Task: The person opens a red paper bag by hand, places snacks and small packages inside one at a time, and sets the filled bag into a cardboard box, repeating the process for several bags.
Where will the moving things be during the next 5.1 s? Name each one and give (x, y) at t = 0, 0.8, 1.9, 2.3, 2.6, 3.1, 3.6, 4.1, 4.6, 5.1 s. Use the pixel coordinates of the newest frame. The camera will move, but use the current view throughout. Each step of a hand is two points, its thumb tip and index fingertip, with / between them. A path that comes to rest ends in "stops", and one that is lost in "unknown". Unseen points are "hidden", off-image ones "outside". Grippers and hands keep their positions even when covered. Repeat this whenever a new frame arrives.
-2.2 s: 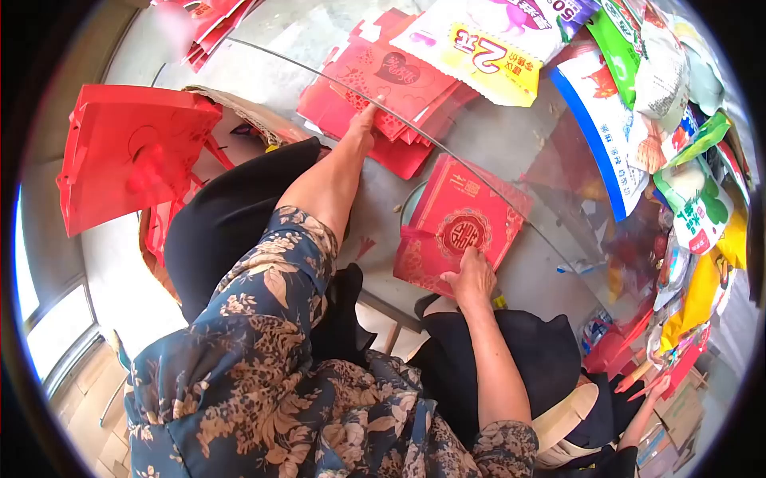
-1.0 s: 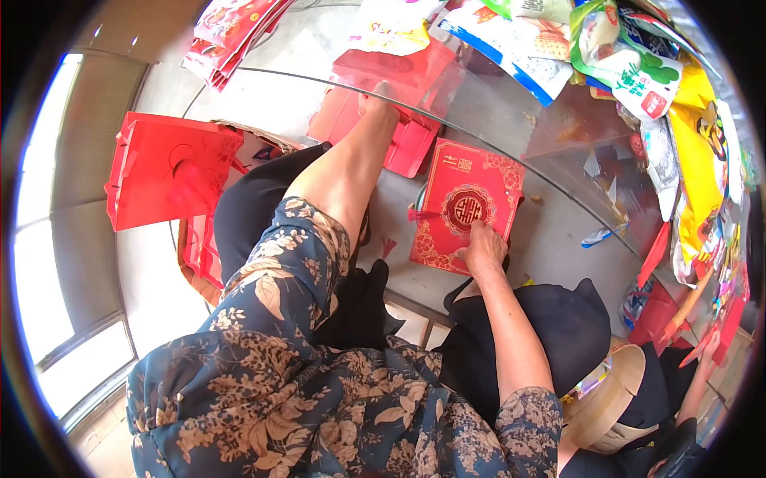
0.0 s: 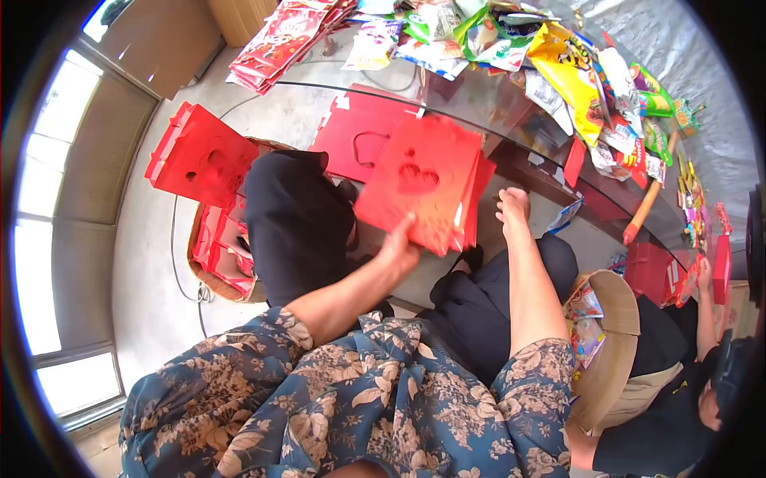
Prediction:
stack of flat red paper bags: (425, 185) (441, 203) (418, 235) stops
red paper bag with heart print: (419, 179) (441, 196) (433, 190) (433, 198) (432, 203) (446, 218) (463, 217) (456, 198) (461, 199) (475, 240)
left hand: (413, 212)/(414, 209) (418, 205)/(410, 186) (382, 168)/(383, 167) (390, 174)/(389, 168) (392, 175)/(394, 173) (404, 168)/(404, 146) (471, 204)/(464, 198) (435, 171)/(433, 156) (448, 225)/(441, 204) (438, 275)/(436, 250)
right hand: (498, 189)/(505, 188) (464, 214)/(474, 207) (527, 208)/(503, 201) (493, 215)/(486, 202) (484, 222)/(478, 214) (490, 242)/(498, 217) (497, 230)/(496, 200) (506, 208)/(514, 177) (509, 206)/(510, 178) (523, 243)/(527, 238)

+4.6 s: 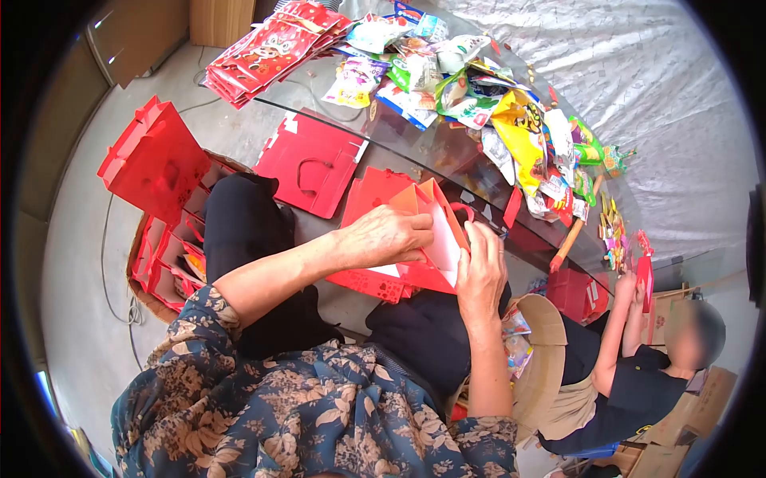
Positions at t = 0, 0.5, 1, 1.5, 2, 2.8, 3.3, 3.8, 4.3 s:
red paper bag with heart print: (429, 239) (440, 273) (469, 281) (449, 271) (437, 223) (415, 209) stops
green and white snack pouch: (467, 102) (467, 102) (467, 102) (467, 102) (467, 102) (467, 102) (451, 99) (468, 94) (479, 97)
left hand: (415, 260)/(412, 242) (415, 303)/(417, 282) (425, 333)/(429, 323) (433, 290)/(435, 271) (419, 241)/(411, 225) (408, 231)/(400, 215) (410, 222)/(404, 205) stops
right hand: (468, 246)/(472, 224) (474, 275)/(477, 271) (446, 279)/(440, 273) (443, 276)/(435, 266) (536, 208)/(541, 202) (466, 126)/(458, 95) (451, 109)/(446, 74) (467, 92)/(459, 78) (489, 91)/(486, 84)

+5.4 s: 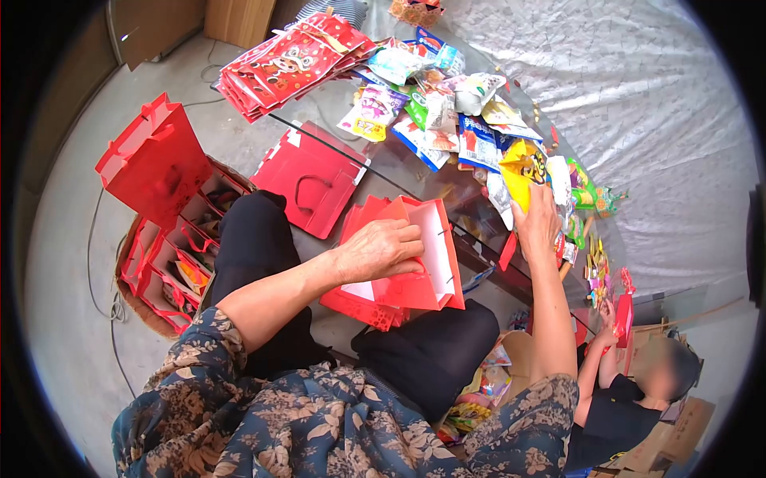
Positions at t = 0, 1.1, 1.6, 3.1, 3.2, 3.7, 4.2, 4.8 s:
red paper bag with heart print: (421, 257) (421, 259) (421, 260) (419, 279) (417, 277) (419, 265) (419, 263) (425, 263)
large yellow snack bag: (523, 171) (542, 228) (536, 247) (459, 238) (455, 238) (427, 257) (418, 257) (422, 267)
left hand: (417, 271)/(412, 255) (418, 247)/(426, 235) (418, 256)/(417, 249) (421, 267)/(415, 260) (421, 267)/(417, 261) (418, 268)/(420, 259) (413, 263)/(408, 258) (408, 262)/(405, 259)
right hand: (515, 205)/(532, 187) (567, 278)/(573, 283) (551, 304)/(558, 308) (506, 269)/(513, 250) (474, 266)/(477, 242) (432, 275)/(428, 258) (420, 268)/(415, 253) (497, 267)/(510, 252)

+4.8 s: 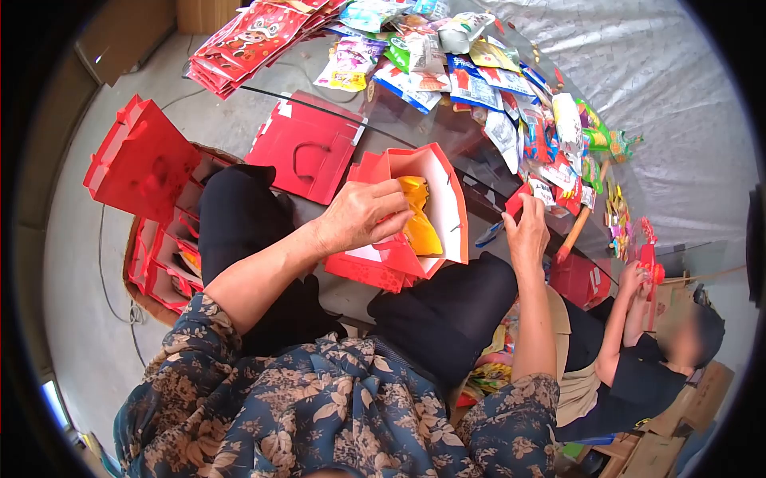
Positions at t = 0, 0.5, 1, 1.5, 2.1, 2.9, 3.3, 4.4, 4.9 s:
red paper bag with heart print: (421, 213) (420, 214) (413, 218) (422, 211) (417, 209) (403, 213) (439, 292) (164, 194) (166, 174)
large yellow snack bag: (419, 217) (418, 219) (419, 221) (419, 218) (413, 216) (420, 261) (454, 303) (146, 145) (148, 147)
left hand: (403, 214)/(398, 211) (404, 219)/(398, 215) (406, 223)/(397, 217) (403, 219)/(403, 214) (390, 224)/(389, 175) (448, 216)/(458, 236) (526, 208)/(533, 180) (118, 69)/(131, 72) (115, 100)/(124, 102)
right hand: (509, 214)/(522, 196) (545, 206)/(547, 201) (438, 178)/(438, 166) (478, 218)/(476, 212) (461, 217)/(451, 213) (446, 271)/(446, 249) (482, 239)/(480, 223) (450, 245)/(444, 236) (442, 244)/(435, 237)

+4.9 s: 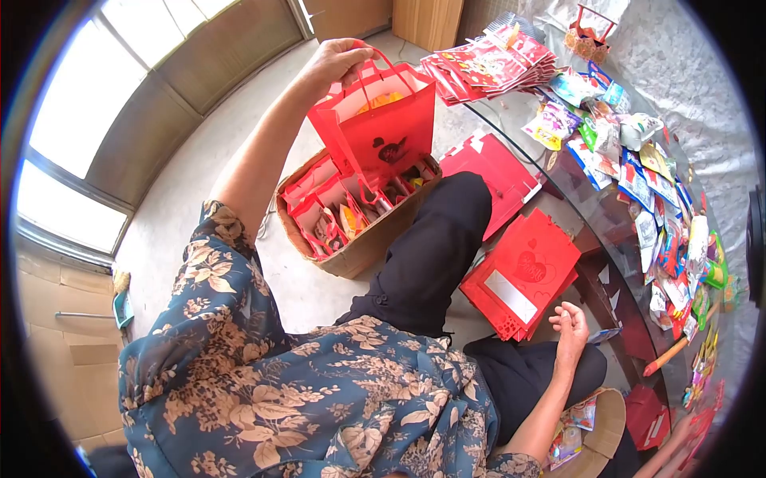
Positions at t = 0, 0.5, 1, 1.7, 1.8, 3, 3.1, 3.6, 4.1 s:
red paper bag with heart print: (389, 129) (375, 138) (389, 137) (395, 137) stops
red paper bag with heart print: (523, 272) (523, 272) (523, 272) (523, 272) (523, 272) (530, 269) (534, 272) (550, 277) (571, 279)
large yellow snack bag: (383, 102) (370, 113) (380, 117) (389, 111) stops
left hand: (371, 50)/(375, 57) (367, 62)/(370, 67) (374, 69)/(375, 75) (416, 73)/(420, 71) (484, 105)/(486, 104) (516, 240)/(511, 227) (514, 236)/(512, 228) (533, 219)/(529, 245) (553, 248)/(553, 247)
right hand: (566, 310)/(563, 303) (558, 308)/(556, 301) (553, 308)/(551, 302) (570, 294)/(566, 288) (563, 299)/(560, 293) (557, 293)/(564, 292) (566, 295)/(568, 290) (558, 310)/(564, 292) (582, 319)/(584, 313)

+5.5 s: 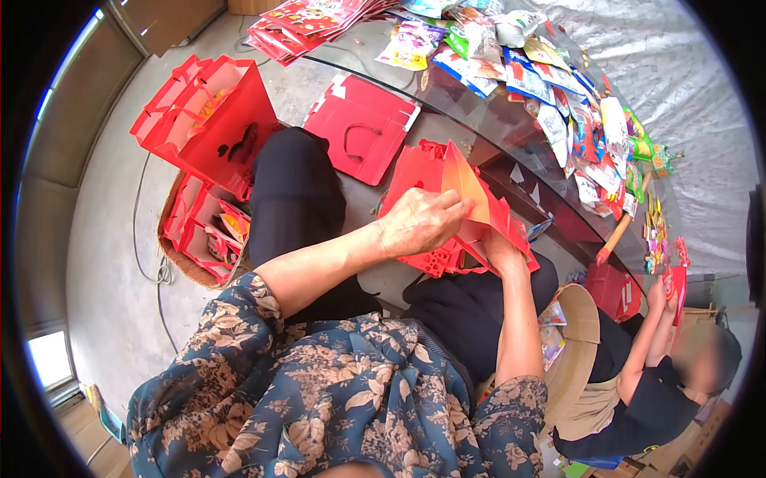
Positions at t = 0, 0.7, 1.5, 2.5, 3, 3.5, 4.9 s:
red paper bag with heart print: (476, 209) (488, 209) (489, 238) (493, 243) (481, 240) (473, 216) (473, 204)
white, red and blue snack packet: (586, 131) (586, 131) (586, 131) (586, 131) (586, 131) (586, 131) (603, 135)
left hand: (451, 217)/(470, 202) (469, 246)/(488, 228) (431, 147)/(439, 124) (414, 127)/(450, 142) (420, 144)/(420, 131) (471, 253)/(479, 222) (477, 242)/(476, 216)
right hand: (492, 225)/(490, 203) (485, 216)/(482, 201) (485, 259)/(485, 239) (552, 275)/(574, 245) (542, 251)/(544, 245) (508, 215)/(507, 210) (600, 165)/(600, 162)

